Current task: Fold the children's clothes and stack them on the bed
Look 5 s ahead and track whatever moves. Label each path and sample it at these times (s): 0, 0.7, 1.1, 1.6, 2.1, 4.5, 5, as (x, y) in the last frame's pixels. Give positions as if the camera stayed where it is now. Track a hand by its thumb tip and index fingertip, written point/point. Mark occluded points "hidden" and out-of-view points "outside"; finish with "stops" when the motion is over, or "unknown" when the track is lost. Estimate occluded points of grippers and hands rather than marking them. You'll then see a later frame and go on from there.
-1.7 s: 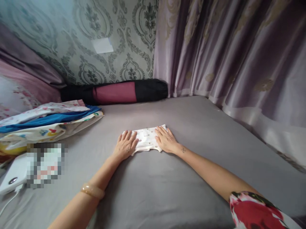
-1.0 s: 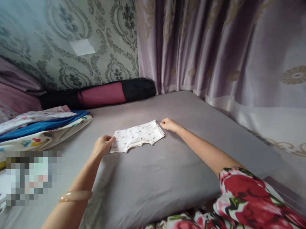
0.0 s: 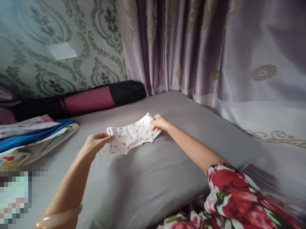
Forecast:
folded white printed child's vest: (134, 135) (186, 122) (198, 120) (193, 122) (194, 121) (182, 120) (182, 120)
pink patterned long-sleeved child's shirt: (24, 126) (24, 126) (24, 126) (24, 126) (24, 126) (24, 126) outside
left hand: (116, 136)/(111, 140) (176, 122)/(172, 125) (190, 119)/(186, 122) (184, 124)/(180, 123) (188, 129)/(187, 127) outside (4, 140)/outside
right hand: (150, 124)/(150, 123) (200, 111)/(201, 110) (212, 107)/(212, 108) (213, 111)/(212, 110) (200, 112)/(199, 111) unknown

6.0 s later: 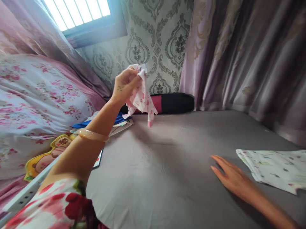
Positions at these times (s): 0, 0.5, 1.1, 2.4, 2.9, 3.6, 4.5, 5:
pink patterned long-sleeved child's shirt: (140, 94) (196, 115) (169, 145) (174, 159) (174, 158) (161, 152) (161, 119) (169, 131)
left hand: (142, 76)/(139, 78) (203, 97)/(203, 98) (144, 98)/(142, 98) (166, 157)/(163, 154) (152, 149)/(153, 148) (136, 111)/(137, 111) (141, 89)/(139, 89) (144, 102)/(139, 101)
right hand: (214, 168)/(209, 158) (169, 134)/(174, 124) (188, 148)/(182, 144) (184, 147)/(184, 150) (191, 144)/(190, 146) (197, 111)/(195, 110) (191, 84)/(191, 88) (188, 95)/(194, 98)

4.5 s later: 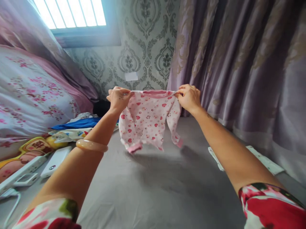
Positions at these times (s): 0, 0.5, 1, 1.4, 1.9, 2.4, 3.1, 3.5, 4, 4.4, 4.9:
pink patterned long-sleeved child's shirt: (149, 119) (156, 129) (157, 129) (154, 119) (153, 115) (151, 162) (152, 169) (152, 169) (153, 156) stops
left hand: (133, 92)/(131, 93) (135, 104)/(131, 103) (139, 106)/(137, 107) (139, 95)/(136, 97) unknown
right hand: (173, 92)/(174, 95) (171, 100)/(176, 103) (173, 108)/(172, 110) (171, 94)/(173, 97) (173, 97)/(175, 99) (168, 121)/(170, 123) (164, 135)/(163, 135) (161, 134)/(162, 135) (161, 128)/(161, 128) (160, 126)/(160, 127) (158, 125)/(158, 125)

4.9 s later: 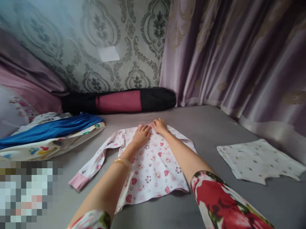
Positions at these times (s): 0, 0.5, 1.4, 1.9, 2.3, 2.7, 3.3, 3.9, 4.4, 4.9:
pink patterned long-sleeved child's shirt: (151, 159) (153, 159) (154, 161) (154, 160) (156, 161) (156, 160) (157, 163) stops
right hand: (153, 123)/(153, 122) (188, 143)/(193, 144) (203, 142)/(193, 140) (199, 132)/(199, 132) (189, 136)/(186, 138) (188, 141)/(191, 136) (212, 126)/(214, 124) (195, 127)/(193, 125) (172, 132)/(170, 128) (194, 129)/(194, 125)

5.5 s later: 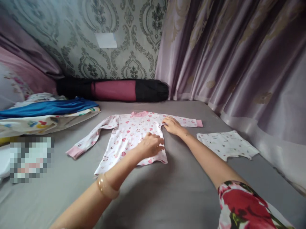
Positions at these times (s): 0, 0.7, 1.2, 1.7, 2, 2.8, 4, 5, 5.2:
left hand: (163, 146)/(161, 145) (166, 160)/(166, 162) (170, 162)/(170, 163) (148, 159)/(151, 152) (125, 154)/(129, 150) (77, 143)/(76, 144) (70, 116)/(72, 115) (101, 123)/(102, 119) (100, 122)/(100, 119)
right hand: (165, 124)/(162, 124) (164, 124)/(160, 125) (164, 123)/(160, 125) (147, 131)/(148, 126) (143, 119)/(145, 114) (122, 121)/(123, 116) (113, 122)/(119, 115) stops

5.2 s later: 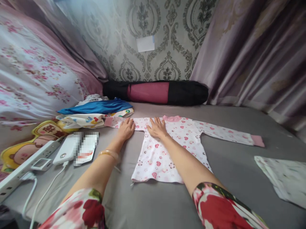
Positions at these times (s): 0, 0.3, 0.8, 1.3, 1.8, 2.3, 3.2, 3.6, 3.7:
left hand: (134, 124)/(134, 120) (131, 130)/(129, 129) (142, 166)/(136, 165) (137, 167)/(132, 158) (165, 151)/(167, 145) (162, 148)/(159, 139) (196, 130)/(198, 128) (202, 132)/(199, 126) (202, 132)/(199, 125)
right hand: (147, 124)/(150, 118) (170, 129)/(168, 123) (210, 172)/(215, 178) (211, 177)/(222, 186) (177, 156)/(176, 145) (174, 156)/(176, 143) (249, 135)/(246, 133) unknown

